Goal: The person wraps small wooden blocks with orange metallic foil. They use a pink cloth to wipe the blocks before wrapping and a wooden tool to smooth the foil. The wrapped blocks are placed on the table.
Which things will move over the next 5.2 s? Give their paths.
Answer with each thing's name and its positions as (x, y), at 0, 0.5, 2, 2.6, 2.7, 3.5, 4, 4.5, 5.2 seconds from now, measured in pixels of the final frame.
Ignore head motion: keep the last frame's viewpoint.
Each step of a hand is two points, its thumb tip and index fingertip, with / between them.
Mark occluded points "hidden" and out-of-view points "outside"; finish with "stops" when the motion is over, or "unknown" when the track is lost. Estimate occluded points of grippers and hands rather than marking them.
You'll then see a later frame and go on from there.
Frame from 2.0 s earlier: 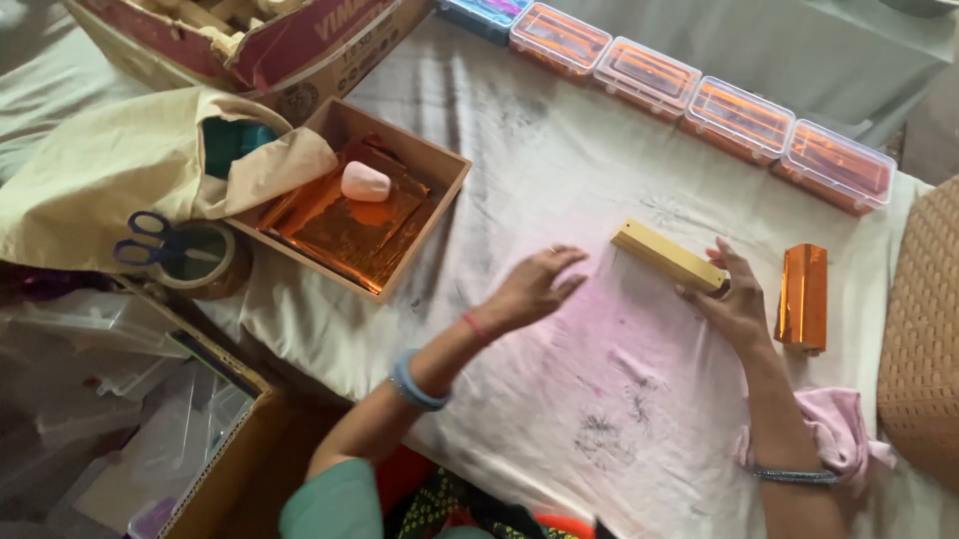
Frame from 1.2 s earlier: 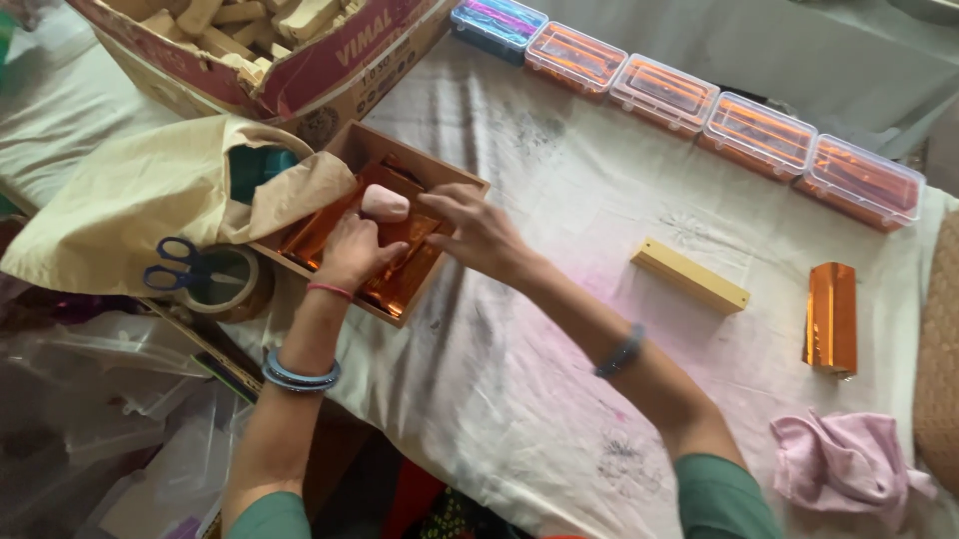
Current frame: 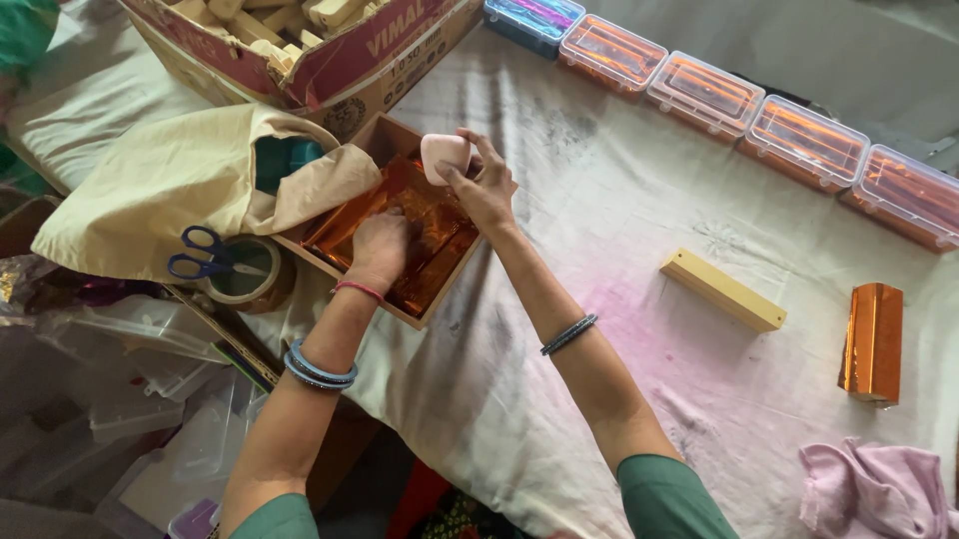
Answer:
orange and silver foil sheet: (412, 232) (409, 221) (341, 206) (403, 202) (477, 217) (680, 328) (689, 343) (710, 343) (735, 326)
pale pink stone weight: (445, 157) (443, 161) (421, 214) (445, 219) stops
left hand: (403, 230)/(400, 230) (403, 238)/(406, 242) (330, 183)/(337, 190) (389, 184)/(409, 164) (436, 192)/(460, 169) (645, 267)/(675, 264) (659, 289)/(679, 278) (668, 298)/(683, 284) (662, 292)/(667, 293)
right hand: (439, 166)/(461, 127) (437, 170)/(457, 131) (411, 215)/(418, 182) (542, 271)/(537, 253) (581, 291)/(576, 273) (742, 349)/(732, 300) (731, 329)/(694, 313) (726, 339)/(705, 310) (743, 328)/(770, 299)

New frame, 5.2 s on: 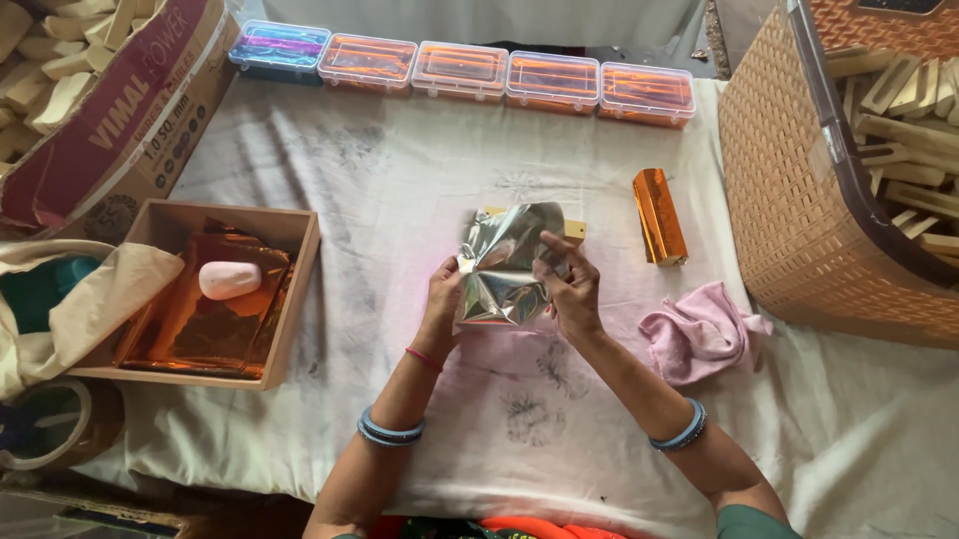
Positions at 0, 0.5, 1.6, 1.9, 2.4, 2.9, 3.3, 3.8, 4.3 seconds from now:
wooden block: (566, 228) (566, 228) (566, 228) (566, 228) (540, 227) (589, 190) (550, 221) (539, 222) (527, 220)
orange and silver foil sheet: (506, 266) (499, 268) (514, 294) (507, 295) (508, 294) (517, 259) stops
left hand: (472, 261)/(478, 260) (464, 271)/(460, 256) (512, 282)/(515, 251) (521, 297)/(520, 257) (526, 301)/(523, 263) (538, 269)/(535, 234) (538, 269)/(531, 226) (540, 295)/(526, 237) (543, 306)/(531, 252)
right hand: (539, 263)/(550, 231) (520, 279)/(523, 256) (518, 301)/(527, 260) (559, 252)/(568, 252) (568, 248)/(556, 212) (602, 224)/(618, 185) (570, 249)/(576, 214) (558, 245)/(562, 212) (550, 245)/(549, 214)

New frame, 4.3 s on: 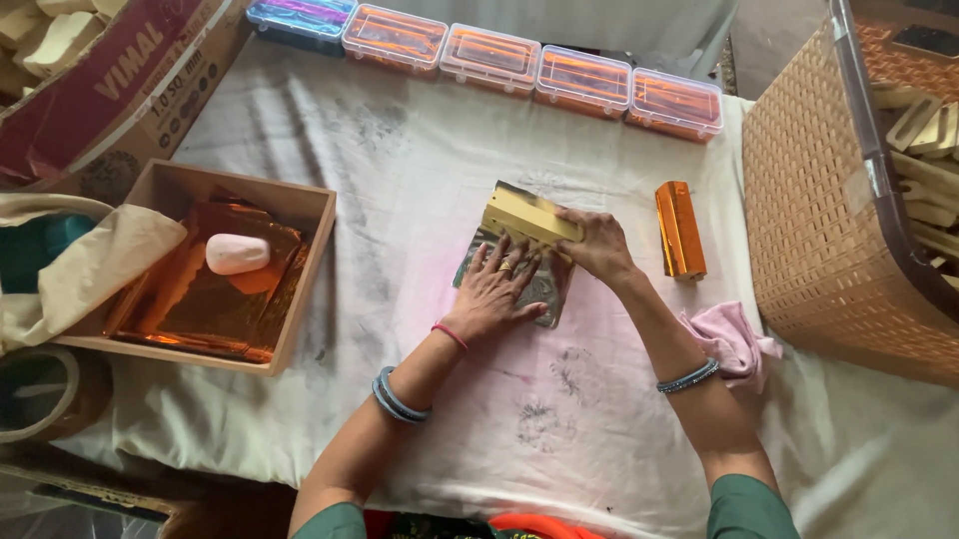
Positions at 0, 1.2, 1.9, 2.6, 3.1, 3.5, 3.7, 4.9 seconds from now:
wooden block: (533, 219) (532, 228) (529, 231) (526, 227) (523, 229) stops
right hand: (556, 245)/(556, 214) (551, 248)/(554, 213) (545, 234)/(550, 212) (543, 246)/(543, 218) (543, 246)/(543, 219) (538, 246)/(544, 219) (559, 225)/(565, 198) (542, 247)/(544, 231)

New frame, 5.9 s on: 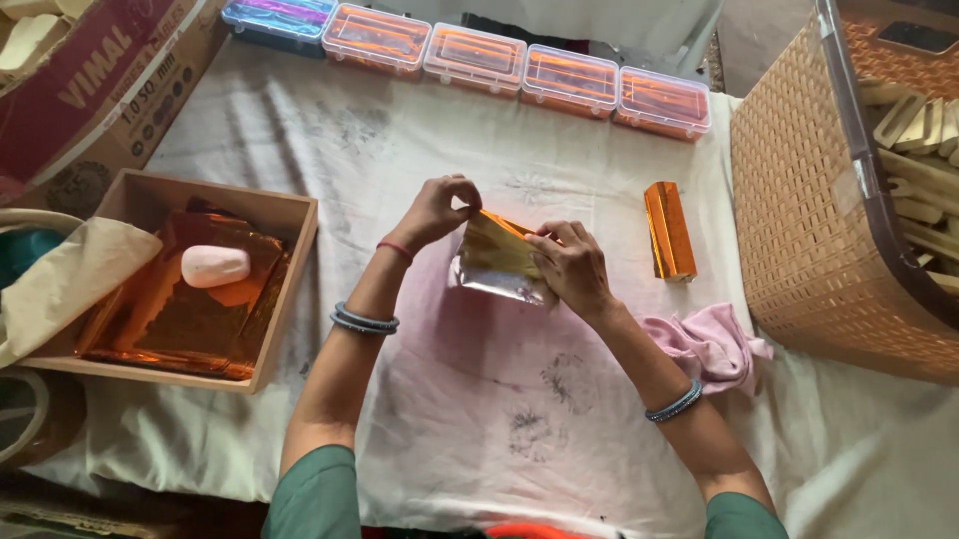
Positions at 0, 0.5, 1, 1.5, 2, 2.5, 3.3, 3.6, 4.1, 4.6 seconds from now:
wooden block: (509, 243) (505, 246) (517, 246) (528, 250) (521, 249) (514, 253) stops
orange and silver foil sheet: (503, 259) (502, 260) (517, 266) (520, 273) (519, 273) (514, 277) (512, 271) stops
left hand: (473, 210)/(477, 207) (466, 224)/(471, 227) (486, 243)/(496, 221) (480, 244)/(492, 220) (484, 250)/(489, 223) (499, 285)/(485, 242) (491, 293)/(479, 258) (491, 289)/(481, 263) (494, 292)/(483, 267) (498, 293)/(486, 258)
right hand: (532, 256)/(529, 240) (533, 258)/(527, 241) (550, 263)/(543, 243) (600, 219)/(598, 211) (540, 244)/(543, 228) (535, 254)/(537, 228) (535, 268)/(538, 237) stops

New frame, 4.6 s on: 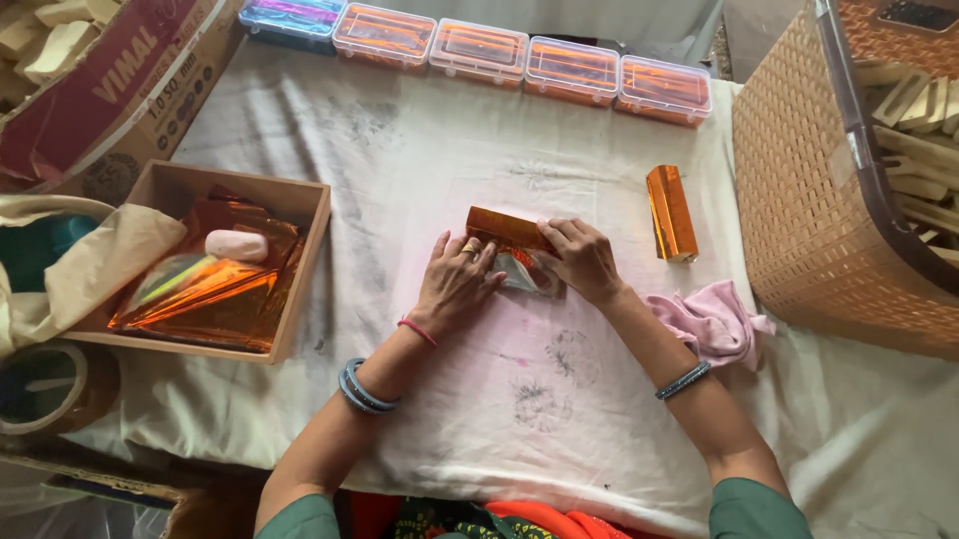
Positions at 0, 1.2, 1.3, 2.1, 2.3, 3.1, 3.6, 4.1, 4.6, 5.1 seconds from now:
wooden block: (512, 231) (517, 237) (516, 236) (516, 237) (512, 238) (507, 246) (509, 247) (508, 253) (508, 259) (506, 264)
left hand: (503, 275)/(491, 241) (489, 245)/(502, 212) (491, 242)/(502, 213) (483, 270)/(490, 236) (486, 281)/(492, 243) (474, 271)/(478, 271) (471, 273)/(480, 271) (469, 273)/(479, 271) (482, 268)/(468, 277) (494, 279)/(479, 285)
right hand: (538, 255)/(540, 224) (540, 257)/(541, 226) (540, 255)/(541, 225) (537, 261)/(529, 229) (535, 263)/(530, 233) (535, 263)/(526, 241) (536, 250)/(533, 236) (532, 262)/(528, 245) (530, 279)/(526, 254) (535, 291)/(524, 259)

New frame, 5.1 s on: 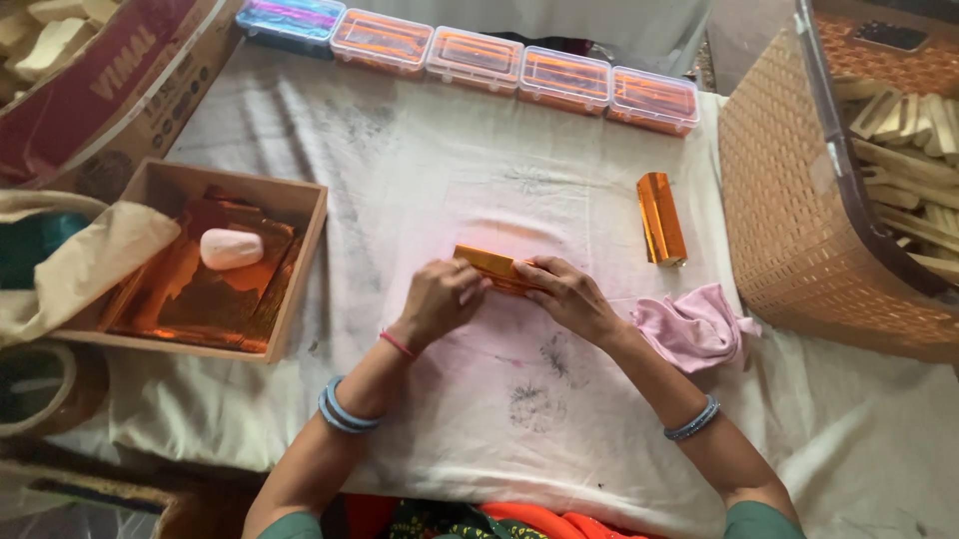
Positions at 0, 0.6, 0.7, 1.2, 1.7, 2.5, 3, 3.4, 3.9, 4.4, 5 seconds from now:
wooden block: (499, 268) (569, 207) (587, 198) (623, 199) (627, 198) (636, 190) stops
orange and silver foil sheet: (499, 268) (569, 207) (587, 198) (623, 199) (627, 198) (636, 190) stops
left hand: (487, 283)/(473, 289) (519, 338)/(496, 340) (520, 342)/(494, 343) (521, 343)/(499, 338) (524, 340)/(501, 330) (570, 281)/(568, 275) (572, 283)/(573, 276) (571, 282)/(575, 274) (572, 284)/(575, 276) (573, 285)/(576, 278) (573, 291)/(578, 283)
right hand: (528, 294)/(516, 263) (571, 241)/(578, 217) (583, 231)/(592, 211) (613, 228)/(622, 205) (615, 237)/(626, 212) (858, 146)/(886, 99) (801, 149)/(805, 122) (831, 148)/(839, 119) (813, 211)/(824, 183) unknown

